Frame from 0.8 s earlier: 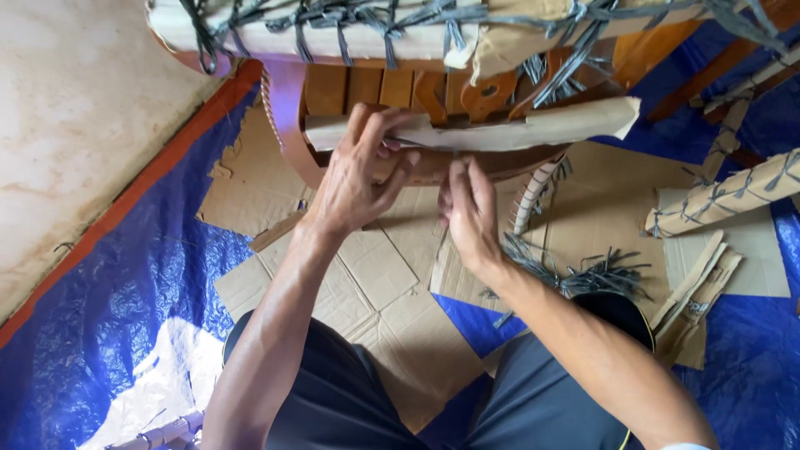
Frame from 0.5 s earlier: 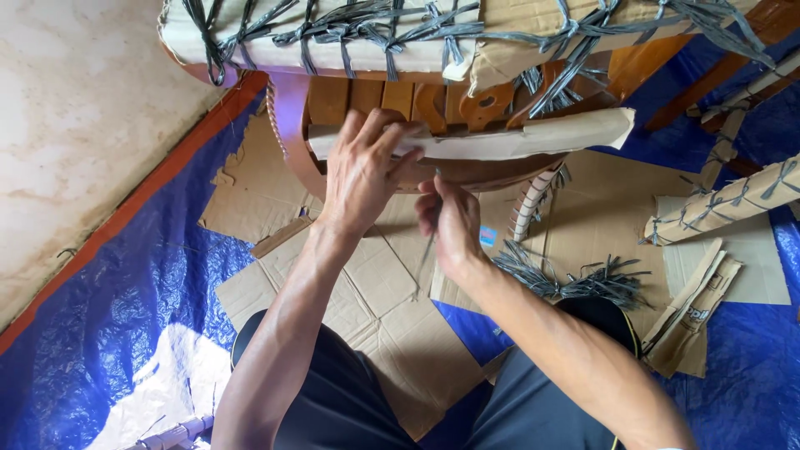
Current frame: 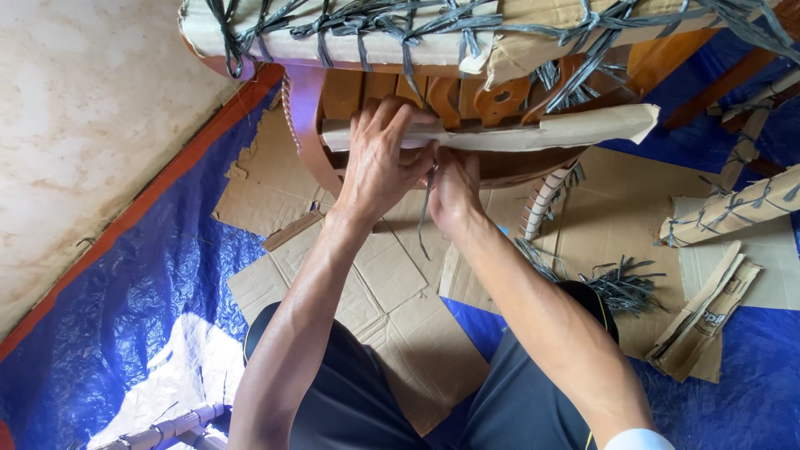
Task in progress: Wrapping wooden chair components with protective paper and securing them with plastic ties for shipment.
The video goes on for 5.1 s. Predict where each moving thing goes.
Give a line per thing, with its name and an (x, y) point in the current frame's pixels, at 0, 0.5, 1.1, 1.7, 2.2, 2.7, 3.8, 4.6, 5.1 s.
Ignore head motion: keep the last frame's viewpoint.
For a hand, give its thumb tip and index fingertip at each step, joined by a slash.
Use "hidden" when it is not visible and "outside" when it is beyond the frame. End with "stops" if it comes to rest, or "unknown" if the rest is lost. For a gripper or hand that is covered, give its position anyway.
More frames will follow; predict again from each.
gray plastic tie: (428, 194) (423, 192) (425, 192) (431, 175) (425, 143) (441, 127) (436, 134) (430, 134) (427, 136)
long folded paper strip: (490, 138) (485, 138) (485, 135) (485, 140) (486, 140) (532, 134) (495, 134) (491, 133) (499, 139)
left hand: (433, 149)/(428, 117) (431, 131)/(403, 109) (430, 128)/(403, 107) (420, 120)/(413, 113) (423, 135)/(418, 126) (431, 147)/(428, 138) (427, 116)/(418, 114) (407, 111)/(410, 112) (419, 148)/(420, 138)
right hand: (441, 145)/(441, 136) (437, 143)/(439, 125) (432, 148)/(429, 131) (432, 150)/(426, 145) (442, 159)/(431, 164) (454, 102)/(441, 103) (435, 154)/(442, 140) (427, 170)/(428, 179) (423, 165)/(430, 170)

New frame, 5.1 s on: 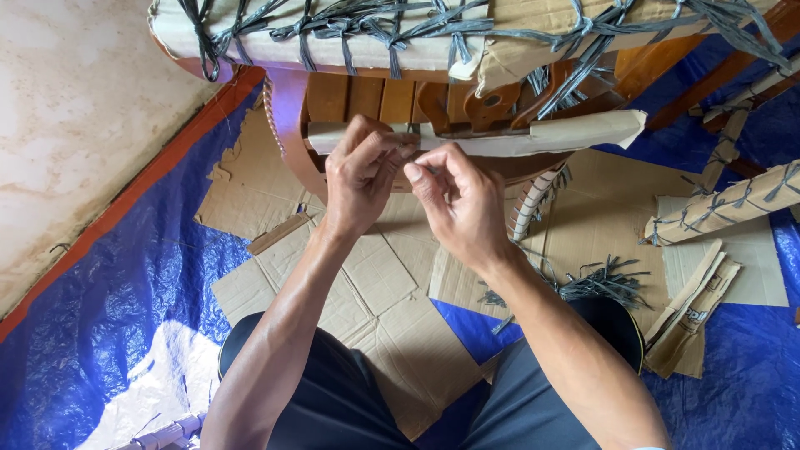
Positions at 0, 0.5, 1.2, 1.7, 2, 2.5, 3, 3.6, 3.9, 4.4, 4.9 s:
gray plastic tie: (414, 140) (413, 138) (411, 150) (401, 145) (403, 140) (423, 137) (417, 139) (418, 156) (419, 144) (418, 142) (413, 153)
left hand: (406, 151)/(406, 142) (412, 167)/(405, 160) (402, 164)/(398, 150) (404, 155)/(389, 140) (406, 152)/(367, 117) (388, 157)/(391, 109) (401, 164)/(403, 117) (399, 164)/(416, 131) (407, 157)/(403, 149) (402, 190)/(396, 180) (399, 187)/(394, 184)
right hand: (410, 169)/(417, 174) (409, 153)/(415, 160) (417, 152)/(409, 137) (413, 152)/(408, 138) (412, 154)/(405, 143) (413, 149)/(417, 155) (410, 166)/(415, 164) (420, 151)/(426, 152) (419, 150)/(431, 147) (434, 126)/(441, 122) (415, 145)/(418, 128)

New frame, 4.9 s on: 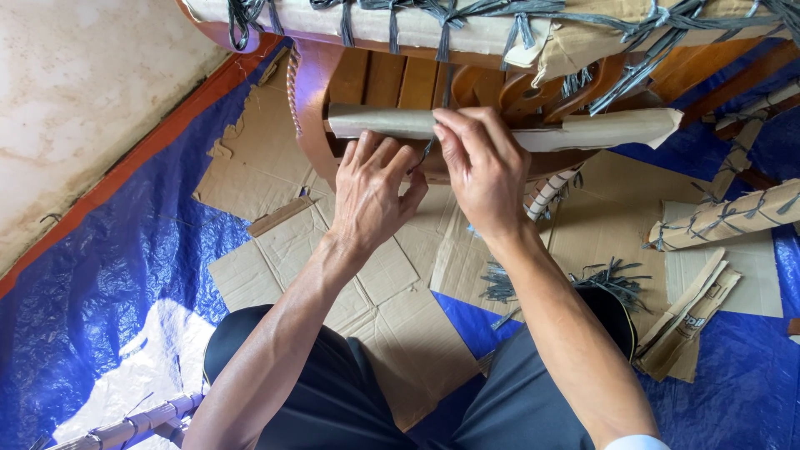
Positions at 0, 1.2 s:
left hand: (415, 173)/(410, 168) (405, 167)/(402, 154)

